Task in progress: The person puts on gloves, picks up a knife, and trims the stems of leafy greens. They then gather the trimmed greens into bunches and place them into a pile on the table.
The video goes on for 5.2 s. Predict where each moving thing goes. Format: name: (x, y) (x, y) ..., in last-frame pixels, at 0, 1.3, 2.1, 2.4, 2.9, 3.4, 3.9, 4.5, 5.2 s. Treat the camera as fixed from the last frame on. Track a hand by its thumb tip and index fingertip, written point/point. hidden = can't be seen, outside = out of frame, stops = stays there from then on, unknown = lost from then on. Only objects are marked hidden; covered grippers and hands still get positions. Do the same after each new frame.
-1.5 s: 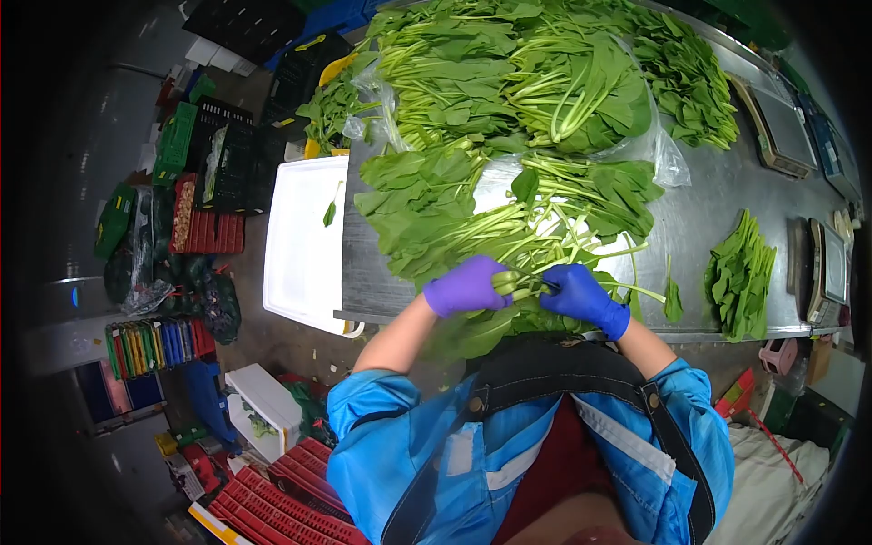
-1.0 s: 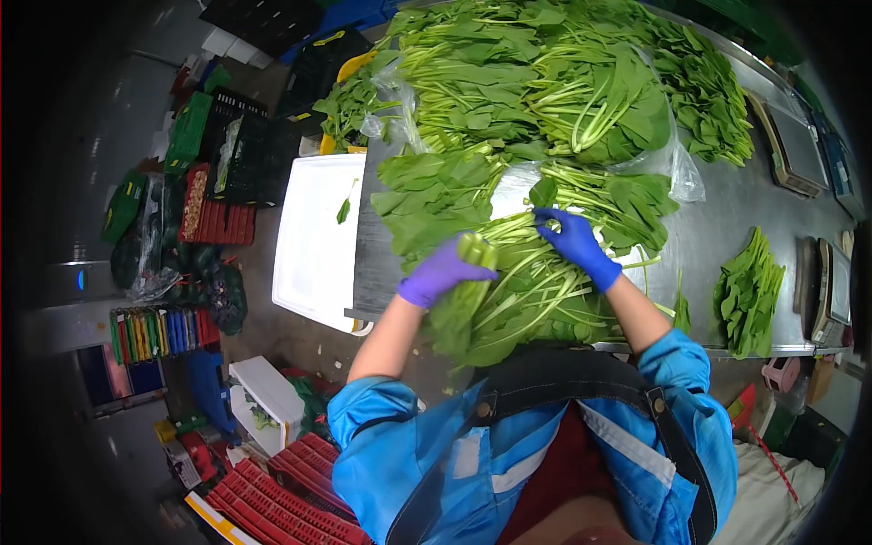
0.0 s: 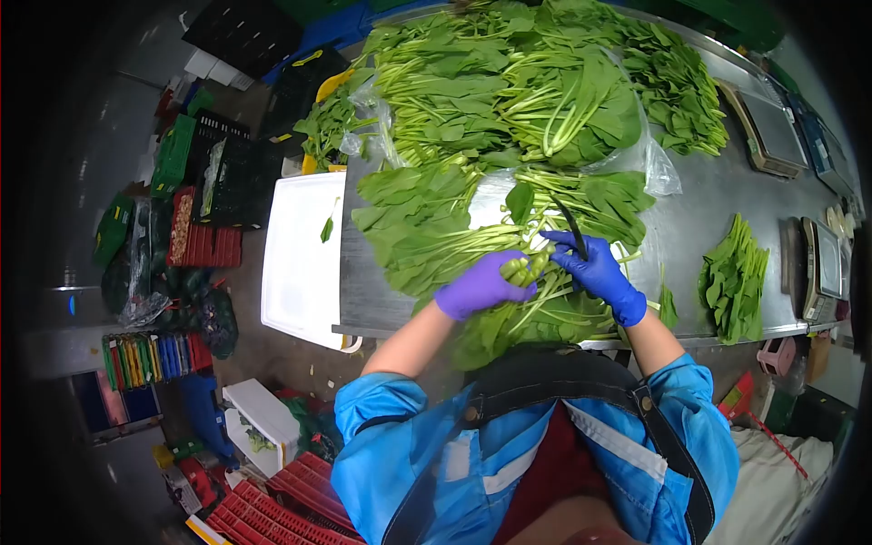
curved knife with wooden handle: (576, 236) (585, 255) (643, 224) hidden hidden hidden (552, 278) (579, 264) (551, 243)
bunch of leafy greens: (496, 302) (502, 299) (647, 240) (740, 276) (732, 278) (731, 278) hidden hidden hidden
bunch of leafy greens: hidden hidden hidden hidden hidden (471, 288) (500, 311) (483, 310) (483, 319)
left hand: (531, 295)/(531, 270) (528, 275)/(533, 259) (615, 197)/(607, 174) (571, 219)/(572, 207) (467, 244)/(468, 235) (499, 270)/(495, 243) (537, 289)/(540, 280) (524, 279)/(518, 286) (517, 314)/(534, 312)
right hand: (552, 264)/(545, 243) (563, 267)/(564, 257) (622, 253)/(626, 216) (739, 264)/(749, 254) (755, 243)/(767, 240) (561, 262)/(556, 246) (555, 274)/(542, 254) (554, 285)/(556, 285) (542, 252)/(532, 236)

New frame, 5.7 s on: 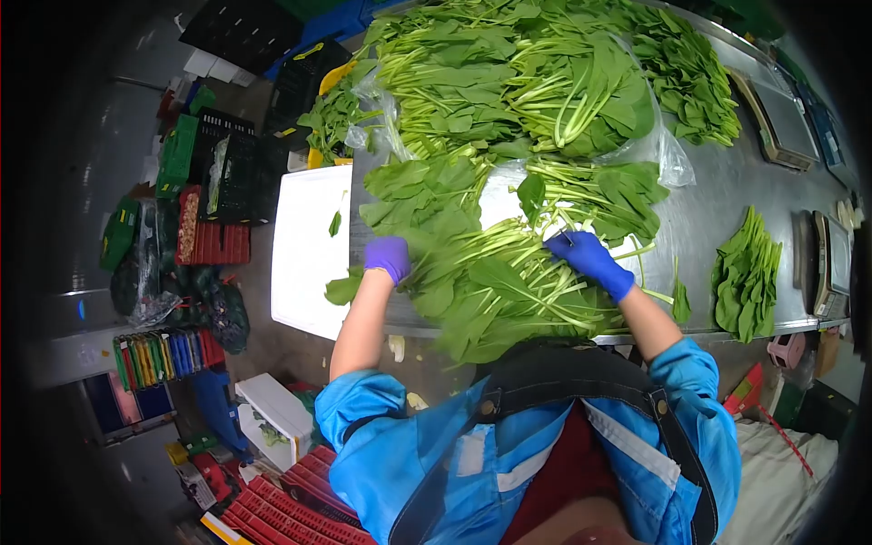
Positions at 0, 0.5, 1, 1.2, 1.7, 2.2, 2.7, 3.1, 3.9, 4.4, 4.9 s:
curved knife with wooden handle: (565, 241) (543, 233) (575, 262) (577, 269) (597, 259) (598, 260) (603, 257) (588, 253) (575, 228) (573, 261) (593, 254)
bunch of leafy greens: (470, 283) (476, 274) (513, 302) (508, 305) (525, 316) (510, 300) (499, 299) (521, 319) (456, 250) (478, 298) (440, 240)
left hand: (405, 257)/(400, 251) (483, 250)/(488, 235) (549, 281)/(557, 261) (539, 289)/(548, 265) (522, 284)/(520, 261) (542, 286)/(548, 257) (531, 286)/(537, 257) (555, 306)/(560, 299) (488, 218)/(490, 214) (506, 250)/(513, 244) (448, 186)/(453, 192)
right hand: (548, 251)/(547, 249) (536, 261)/(537, 252) (574, 267)/(564, 246) (580, 268)/(571, 245) (568, 282)/(571, 287) (563, 273)/(569, 256) (575, 273)/(577, 263) (558, 270)/(550, 262) (560, 239)/(550, 229) (564, 263)/(555, 247) (584, 266)/(573, 258)

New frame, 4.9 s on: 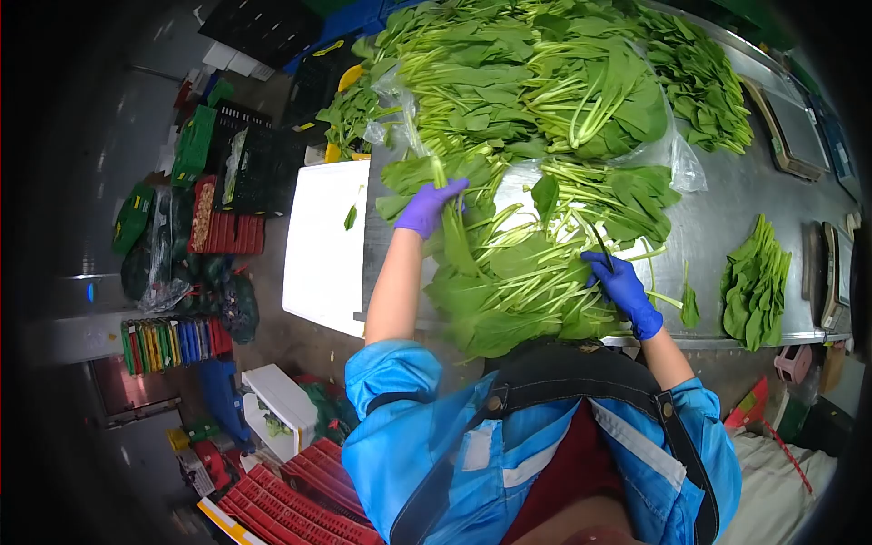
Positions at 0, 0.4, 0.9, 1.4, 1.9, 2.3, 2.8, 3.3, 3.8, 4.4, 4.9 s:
curved knife with wooden handle: (604, 253) (598, 254) (553, 240) (589, 245) (595, 242) (557, 226) (590, 216) (592, 220) (595, 215) (686, 230) hidden
bunch of leafy greens: (454, 234) (477, 262) (490, 272) (457, 252) (445, 219) (533, 261) (538, 280) (531, 275) (557, 272) (679, 259) (739, 256)
left hand: (464, 181)/(469, 188) (521, 244)/(512, 233) (536, 255)/(531, 239) (456, 220)/(450, 198) (393, 182)/(408, 170) (538, 221)/(542, 218) (533, 213)/(539, 214) (543, 228)/(538, 225) (565, 233)/(573, 227) (677, 219)/(683, 215) (693, 260)/(688, 244)
right hand: (594, 265)/(584, 257) (589, 267)/(579, 259) (557, 251)/(548, 231) (576, 254)/(567, 243) (581, 251)/(571, 244) (540, 249)/(548, 207) (565, 237)/(554, 229) (570, 252)/(576, 236) (571, 228)/(575, 202) (680, 234)/(681, 219) (742, 239)/(750, 232)

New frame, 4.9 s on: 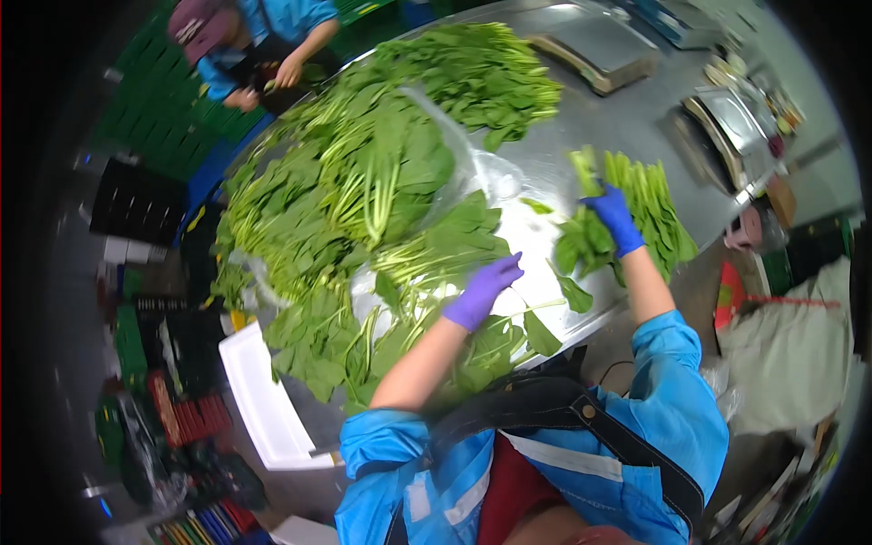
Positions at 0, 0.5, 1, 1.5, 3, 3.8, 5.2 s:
curved knife with wooden handle: hidden hidden hidden (475, 273) (454, 329) (448, 368) (444, 324)
bunch of leafy greens: (589, 218) (581, 222) (579, 226) (572, 231) (572, 231) hidden hidden
loose heap of untrimmed greens: (323, 338) (323, 338) (310, 341) (360, 347) (359, 367) (359, 367) hidden
bunch of leafy greens: hidden hidden hidden hidden (396, 402) (413, 408) (378, 394)
left hand: (519, 273)/(518, 255) (397, 337)/(402, 327) (321, 312)/(285, 296) (367, 381)/(346, 356) (420, 369)/(410, 360) (439, 389)/(438, 387) (366, 368)/(377, 361)
right hand: (582, 200)/(591, 185) (565, 188)/(565, 178) (554, 183)/(555, 173) (455, 264)/(451, 257) (445, 344)/(434, 328) (452, 373)/(444, 363) (435, 342)/(436, 343)

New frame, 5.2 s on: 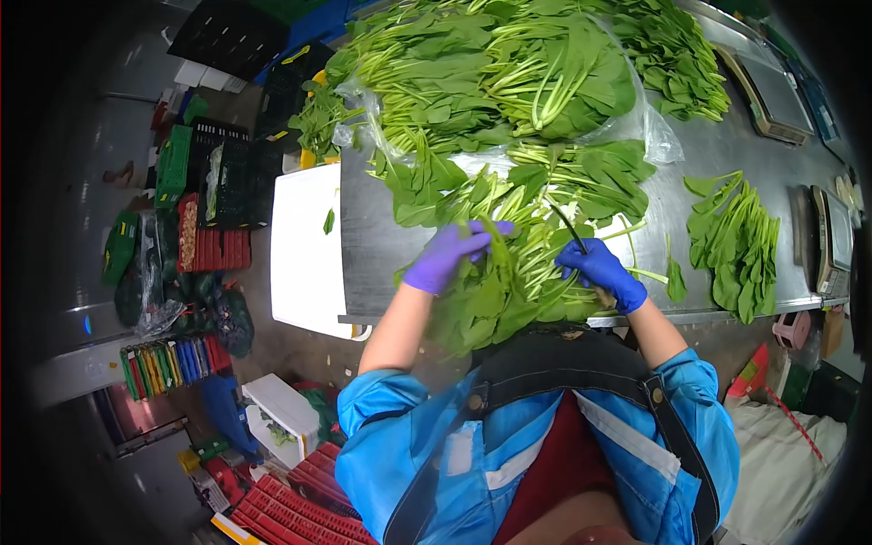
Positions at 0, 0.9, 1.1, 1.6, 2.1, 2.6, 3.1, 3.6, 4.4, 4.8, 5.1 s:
curved knife with wooden handle: (578, 241) (586, 252) (601, 251) (552, 245) (577, 239) (551, 242) (522, 201) (572, 214) (569, 224) (519, 191) (555, 191)
bunch of leafy greens: (490, 279) (475, 279) (475, 249) (490, 300) (491, 299) (448, 270) (335, 254) (482, 254) (410, 266) (451, 266) (481, 256)
left hand: (494, 244)/(503, 244) (532, 262)/(528, 247) (536, 253)/(531, 236) (529, 270)/(530, 243) (530, 273)/(529, 251) (495, 262)/(493, 235) (349, 232)/(348, 227) (531, 242)/(524, 224) (473, 264)/(466, 249) (489, 246)/(484, 232) (521, 243)/(516, 225)
right hand: (561, 253)/(557, 255) (581, 286)/(573, 278) (594, 264)/(588, 248) (551, 249)/(539, 235) (552, 258)/(542, 247) (530, 259)/(526, 256) (531, 215)/(526, 203) (556, 223)/(551, 203) (553, 247)/(552, 243) (532, 201)/(523, 186) (534, 206)/(526, 192)

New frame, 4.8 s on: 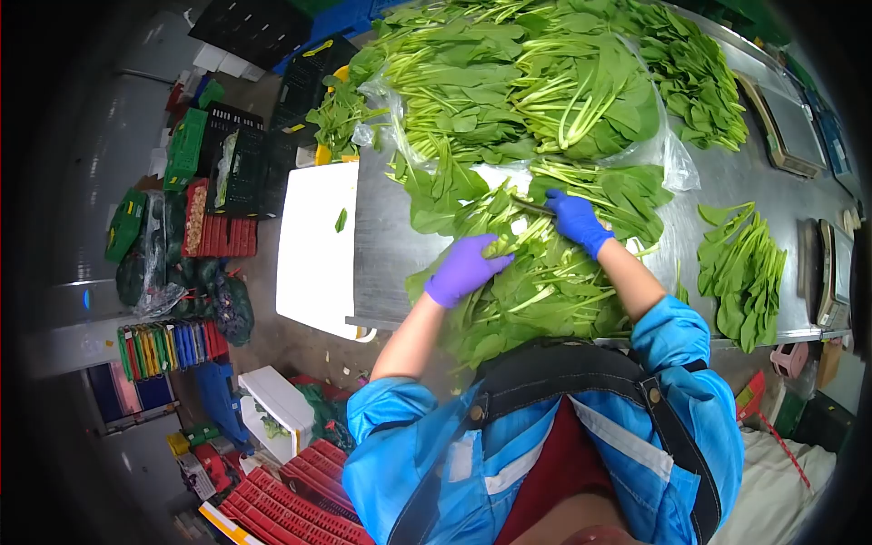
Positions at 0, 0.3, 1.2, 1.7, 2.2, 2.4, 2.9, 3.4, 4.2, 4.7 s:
curved knife with wooden handle: (540, 208) (578, 213) (633, 224) (544, 196) (568, 226) (588, 226) (584, 234) (571, 220) (564, 237) (578, 222)
bunch of leafy greens: (470, 279) (501, 272) (486, 274) (413, 277) (497, 275) (519, 266) (515, 278) (436, 293) (506, 291) (495, 287)
left hand: (509, 262)/(505, 248) (541, 262)/(537, 244) (533, 255)/(528, 239) (406, 241)/(403, 198) (528, 274)/(534, 254) (553, 272)/(557, 248) (546, 277)/(549, 251) (434, 261)/(434, 220) (538, 289)/(535, 243) (524, 285)/(529, 237)
right hand: (551, 219)/(544, 203) (557, 227)/(551, 212) (599, 232)/(598, 231) (538, 199)/(533, 182) (551, 241)/(555, 235) (577, 234)/(570, 211) (559, 247)/(555, 229) (571, 229)/(568, 218) (562, 239)/(549, 213) (552, 234)/(543, 230)

